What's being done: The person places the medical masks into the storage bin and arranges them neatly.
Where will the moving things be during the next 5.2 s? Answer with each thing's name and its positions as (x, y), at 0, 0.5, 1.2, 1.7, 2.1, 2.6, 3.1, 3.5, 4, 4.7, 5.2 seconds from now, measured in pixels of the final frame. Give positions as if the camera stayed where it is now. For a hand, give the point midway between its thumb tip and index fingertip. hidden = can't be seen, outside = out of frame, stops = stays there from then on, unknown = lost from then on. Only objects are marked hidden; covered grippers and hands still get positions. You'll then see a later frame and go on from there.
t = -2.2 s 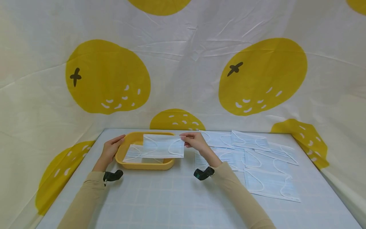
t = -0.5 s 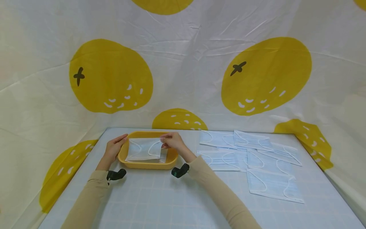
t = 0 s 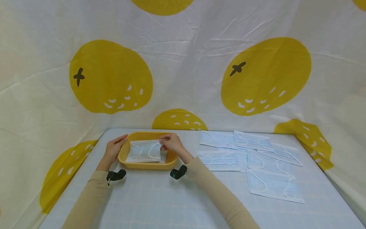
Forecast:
right hand: (157, 142) (157, 143) (160, 145) (160, 145) (161, 146) (171, 150) (187, 153) (206, 157) (229, 157) (253, 153) (266, 154)

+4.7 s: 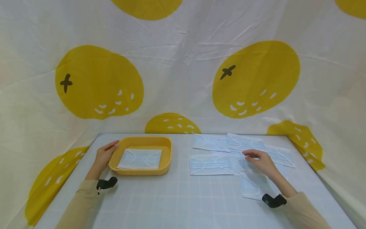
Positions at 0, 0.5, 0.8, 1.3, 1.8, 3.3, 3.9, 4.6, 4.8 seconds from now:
right hand: (245, 156) (259, 157) (267, 156) (272, 152) (271, 145) (262, 142) stops

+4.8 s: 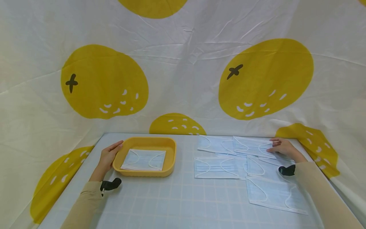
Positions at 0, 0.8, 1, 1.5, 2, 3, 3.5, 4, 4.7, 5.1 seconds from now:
light blue medical mask: (253, 147) (255, 147) (255, 148) (256, 148) (257, 147) (261, 146) (258, 145) (250, 148) (233, 150) (222, 154)
right hand: (270, 147) (273, 145) (274, 146) (276, 146) (279, 145) (286, 145) (284, 145) (275, 147) (257, 148) (246, 149)

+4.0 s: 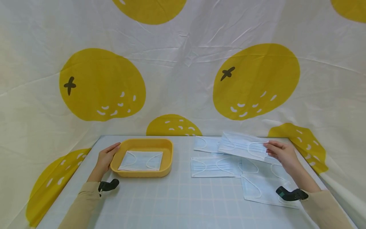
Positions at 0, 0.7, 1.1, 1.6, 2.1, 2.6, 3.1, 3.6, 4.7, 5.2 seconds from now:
light blue medical mask: (244, 146) (227, 148) (217, 152) (208, 155) (198, 154) (185, 152) (174, 152) (161, 152) (142, 152) (139, 153)
right hand: (267, 144) (250, 145) (240, 147) (229, 149) (219, 149) (206, 146) (193, 145) (180, 145) (159, 143) (155, 144)

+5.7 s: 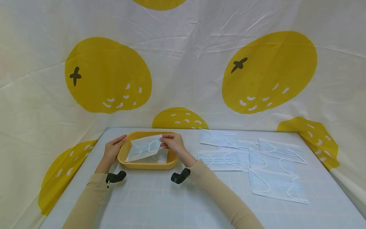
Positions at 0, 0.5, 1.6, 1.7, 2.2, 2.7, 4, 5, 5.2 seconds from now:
right hand: (159, 138) (157, 141) (161, 146) (162, 146) (163, 142) (165, 141) (202, 141) (236, 145) (239, 143)

